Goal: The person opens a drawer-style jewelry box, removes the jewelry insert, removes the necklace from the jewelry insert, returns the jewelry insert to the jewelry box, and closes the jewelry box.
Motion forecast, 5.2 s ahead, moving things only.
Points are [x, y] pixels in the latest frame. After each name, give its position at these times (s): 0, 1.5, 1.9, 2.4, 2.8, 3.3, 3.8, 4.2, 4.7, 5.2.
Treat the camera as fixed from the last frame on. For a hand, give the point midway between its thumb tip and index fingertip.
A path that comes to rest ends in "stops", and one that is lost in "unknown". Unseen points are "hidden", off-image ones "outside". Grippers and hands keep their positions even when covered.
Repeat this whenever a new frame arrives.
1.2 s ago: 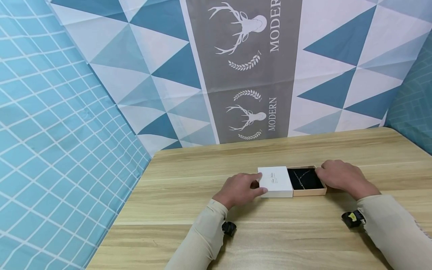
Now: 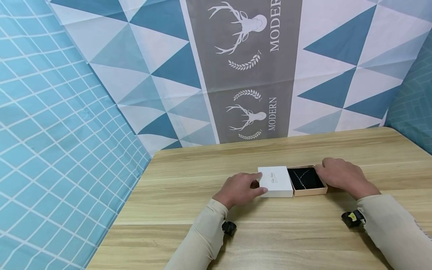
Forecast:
right hand: [320, 173] [314, 173] [313, 173] [311, 174] [311, 176] [309, 177] [309, 178] [309, 179] [309, 180] [309, 184]

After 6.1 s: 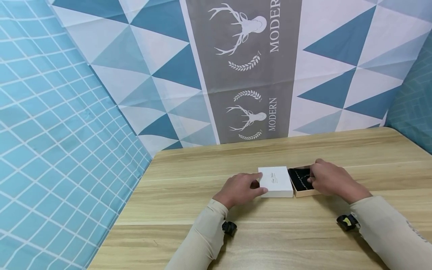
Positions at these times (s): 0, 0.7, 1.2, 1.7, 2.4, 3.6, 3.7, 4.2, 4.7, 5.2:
black foam jewelry insert: [305, 179] [306, 177] [307, 176] [307, 173] [305, 170] [304, 165] [303, 163] [303, 161] stops
thin chain necklace: [302, 179] [303, 178] [303, 176] [303, 174] [302, 170] [299, 166] [299, 165] [298, 163] stops
right hand: [311, 184] [311, 179] [312, 177] [311, 172] [309, 169] [308, 163] [308, 163] [307, 162] stops

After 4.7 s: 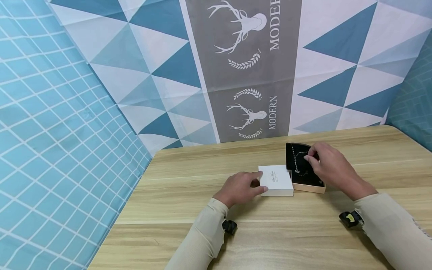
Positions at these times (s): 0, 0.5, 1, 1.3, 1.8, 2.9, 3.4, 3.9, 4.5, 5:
black foam jewelry insert: [302, 158] [301, 158] [302, 156] [302, 156] [301, 155] [299, 153] [299, 152] [297, 152] [293, 153] [290, 155]
thin chain necklace: [297, 160] [296, 161] [298, 160] [298, 160] [295, 159] [294, 158] [293, 156] [291, 157] [288, 159] [285, 161]

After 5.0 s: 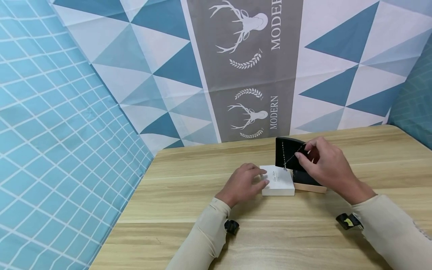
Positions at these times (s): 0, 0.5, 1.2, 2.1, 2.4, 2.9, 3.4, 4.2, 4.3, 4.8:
black foam jewelry insert: [292, 154] [289, 156] [287, 157] [286, 156] [285, 156] [284, 158] [284, 158] [281, 162] [281, 162] [279, 165]
thin chain necklace: [286, 160] [283, 163] [282, 163] [280, 163] [279, 164] [278, 166] [277, 167] [275, 165] stops
left hand: [265, 179] [270, 180] [276, 180] [281, 178] [281, 177] [280, 179] [281, 178] [279, 175] stops
right hand: [302, 155] [299, 157] [298, 157] [297, 157] [296, 158] [296, 159] [295, 158] [291, 162] [291, 162] [288, 165]

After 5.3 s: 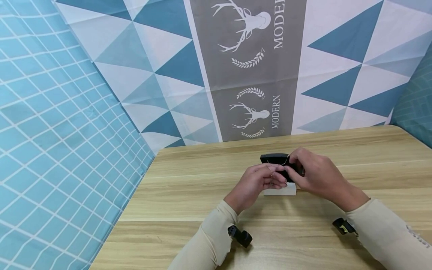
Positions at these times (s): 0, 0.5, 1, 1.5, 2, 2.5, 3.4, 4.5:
thin chain necklace: [276, 167] [276, 170] [276, 168] [274, 166] [272, 163] [271, 162] [270, 159] [275, 155]
left hand: [279, 170] [277, 170] [278, 166] [277, 164] [274, 160] [272, 159] [270, 157] [266, 157]
right hand: [288, 167] [287, 168] [286, 168] [284, 170] [283, 171] [283, 171] [283, 172] [281, 174]

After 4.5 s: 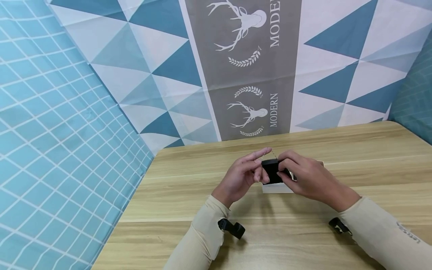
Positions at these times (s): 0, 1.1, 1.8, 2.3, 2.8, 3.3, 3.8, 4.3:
thin chain necklace: [272, 154] [264, 154] [253, 154] [251, 154] [248, 156] [248, 156] [249, 159] [247, 160]
left hand: [263, 156] [260, 153] [249, 148] [247, 147] [245, 146] [246, 146] [243, 146] [241, 147]

